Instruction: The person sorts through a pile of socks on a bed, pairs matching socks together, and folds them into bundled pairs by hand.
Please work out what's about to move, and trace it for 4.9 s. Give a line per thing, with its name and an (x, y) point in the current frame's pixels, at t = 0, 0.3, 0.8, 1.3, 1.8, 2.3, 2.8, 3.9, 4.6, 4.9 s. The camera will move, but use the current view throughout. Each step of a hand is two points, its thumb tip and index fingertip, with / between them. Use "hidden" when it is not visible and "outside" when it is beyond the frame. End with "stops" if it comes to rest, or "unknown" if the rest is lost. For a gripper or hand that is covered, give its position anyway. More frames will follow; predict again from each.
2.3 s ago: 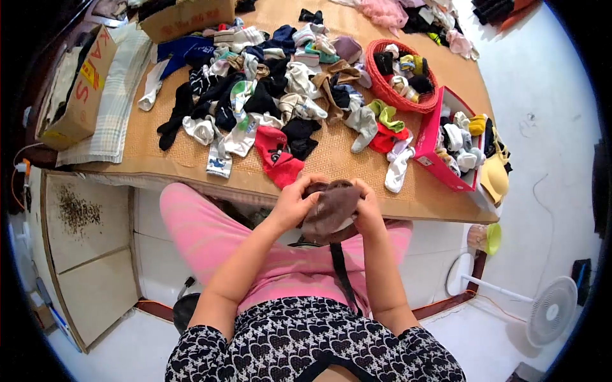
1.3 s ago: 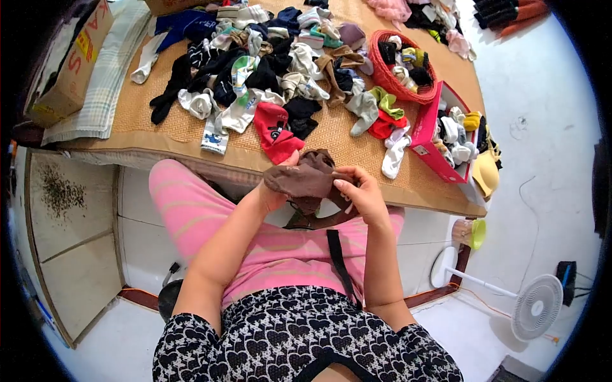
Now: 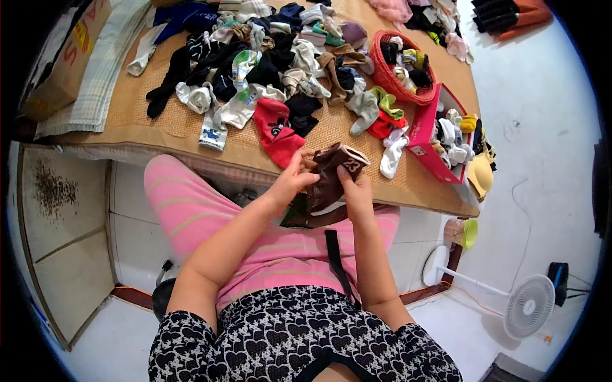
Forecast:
pair of brown socks with number 23: (332, 172) (323, 188) (321, 205) (348, 184) (332, 182) (321, 175) (313, 165) (323, 164) stops
left hand: (318, 176)/(315, 155) (317, 172)/(315, 156) (297, 139)/(299, 143) (299, 145)/(313, 165) (313, 162)/(319, 161) (307, 159)/(319, 162) (303, 153)/(312, 146) (315, 171)/(326, 181) (313, 173)/(326, 181) (325, 185)/(327, 186)
right hand: (340, 166)/(336, 163) (328, 174)/(321, 173) (324, 208)/(315, 199) (358, 171)/(350, 167) (349, 172)/(346, 170) (323, 163)/(325, 159) (322, 196)/(320, 190) (337, 184)/(339, 173) (336, 190)/(333, 184) (328, 200)/(334, 186)

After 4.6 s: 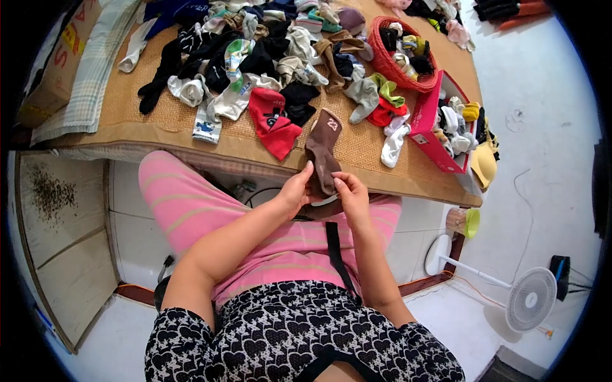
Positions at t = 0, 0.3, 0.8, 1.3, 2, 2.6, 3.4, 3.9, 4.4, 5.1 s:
pair of brown socks with number 23: (323, 153) (322, 156) (324, 166) (324, 178) (324, 180) (335, 182) (326, 177) (326, 184) (326, 186) (321, 175)
left hand: (312, 163)/(326, 172) (324, 176)/(327, 177) (320, 186)/(329, 183) (329, 184)/(333, 184) (323, 179)/(332, 178) (325, 192)/(334, 179) (319, 187)/(333, 163) (329, 188)/(328, 182) (321, 185)/(315, 174) (322, 186)/(322, 166)
right hand: (335, 181)/(333, 175) (328, 192)/(334, 177) (337, 205)/(330, 192) (333, 194)/(341, 182) (331, 208)/(330, 200) (348, 191)/(362, 169) (343, 189)/(344, 177) (341, 184)/(335, 178) (326, 194)/(327, 180) (328, 186)/(334, 171)

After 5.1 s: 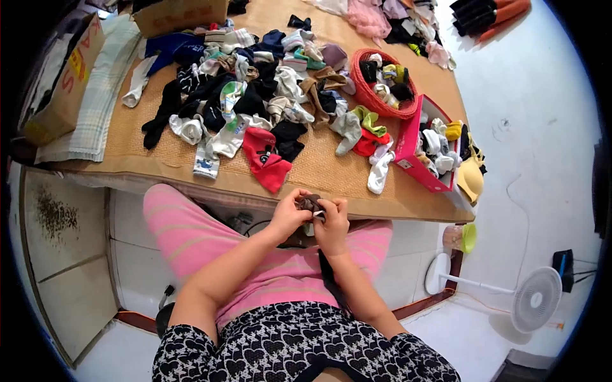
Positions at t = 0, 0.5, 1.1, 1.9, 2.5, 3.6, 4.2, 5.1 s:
pair of brown socks with number 23: (312, 205) (313, 200) (344, 145) (384, 74) stops
black glove: (253, 99) (253, 99) (253, 99) (285, 127) (296, 160) (349, 197) (310, 199) (315, 199)
black glove: (163, 114) (163, 114) (163, 114) (163, 114) (163, 114) (315, 207) (305, 203) (309, 203)
left hand: (311, 214)/(311, 197) (313, 210)/(314, 192) (253, 139)/(256, 131) (275, 153)/(281, 142) (231, 138)/(234, 129) (303, 213)/(311, 198) (297, 188)/(306, 181) (298, 196)/(306, 192)
right hand: (317, 215)/(322, 201) (319, 208)/(322, 196) (316, 156)/(322, 142) (306, 173)/(306, 170) (307, 175)/(308, 169) (353, 204)/(358, 201) (316, 203)/(322, 206) (335, 194)/(326, 195)

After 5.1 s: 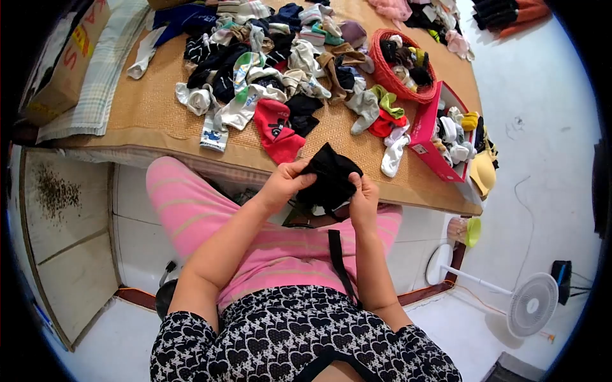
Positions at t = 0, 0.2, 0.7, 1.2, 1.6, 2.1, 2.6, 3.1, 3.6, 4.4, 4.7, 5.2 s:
black glove: (331, 178) (317, 181) (340, 156) (312, 179) (316, 178) (306, 181) (316, 197) (329, 202) (311, 206) (314, 194) (318, 187) (321, 188)
black glove: (323, 181) (312, 185) (336, 158) (305, 181) (308, 180) (303, 183) (311, 200) (324, 207) (307, 210) (311, 197) (316, 190) (318, 190)
left hand: (312, 173)/(321, 169) (314, 174)/(320, 169) (303, 159)/(321, 192) (298, 160)/(313, 164) (305, 164)/(321, 166) (305, 166)/(319, 166) (320, 179)/(327, 190) (326, 192)/(342, 197) (319, 188)/(327, 194) (326, 191)/(324, 184) (318, 185)/(324, 183) (321, 186)/(322, 191)
right hand: (351, 173)/(341, 174) (334, 187)/(327, 174) (334, 175)/(354, 171) (342, 203)/(345, 189) (319, 184)/(339, 164) (319, 185)/(314, 166) (331, 193)/(320, 195) (351, 165)/(338, 172) (324, 193)/(317, 170) (322, 192)/(324, 177) (332, 185)/(331, 169) (330, 189)/(331, 170)

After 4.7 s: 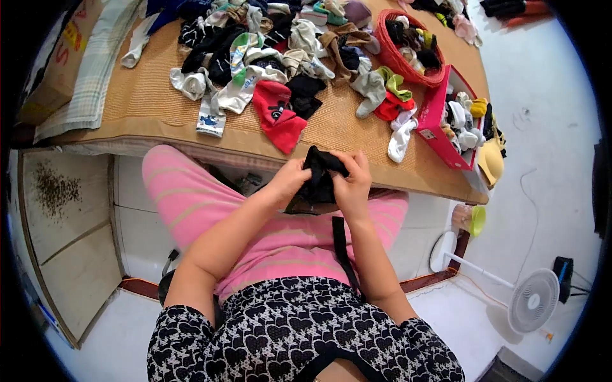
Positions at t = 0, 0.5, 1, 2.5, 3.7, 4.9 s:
black glove: (320, 174) (321, 174) (308, 162) (321, 152) (322, 151) (303, 178)
black glove: (318, 176) (319, 176) (307, 162) (321, 154) (322, 153) (302, 180)
left hand: (321, 170)/(327, 168) (324, 172)/(326, 177) (306, 166)/(306, 166) (316, 162)/(311, 152) (318, 167)/(314, 165) (305, 149)/(311, 152)
right hand: (336, 170)/(335, 153) (334, 175)/(334, 155) (316, 174)/(319, 158) (336, 159)/(330, 151) (322, 166)/(331, 152) (327, 174)/(312, 167)

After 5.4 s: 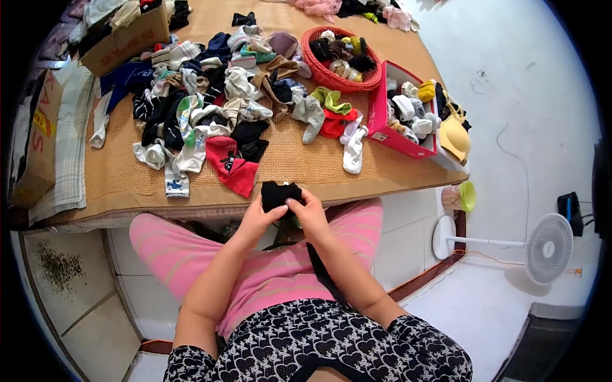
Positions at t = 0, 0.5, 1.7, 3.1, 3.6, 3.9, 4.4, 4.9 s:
black glove: (281, 197) (308, 186) (393, 82) stops
black glove: (279, 197) (307, 186) (393, 82) stops
red sock with black print: (230, 165) (230, 165) (231, 159) (287, 158) (290, 158) (296, 160) (321, 173) (364, 177)
red sock with black print: hidden hidden hidden hidden (237, 90) (228, 159) (261, 147) (278, 184)
left hand: (283, 204)/(282, 189) (287, 208)/(270, 183) (228, 173)/(221, 165) (219, 97)/(204, 87) (189, 73)/(198, 67) (204, 163)/(203, 159) (231, 151)/(246, 129) (263, 193)/(265, 183)
right hand: (288, 199)/(287, 190) (314, 181)/(311, 174) (297, 180)/(295, 176) (300, 164)/(308, 162) (303, 165)/(311, 162) (309, 164)/(315, 162) (340, 171)/(333, 171) (349, 179)/(356, 165)

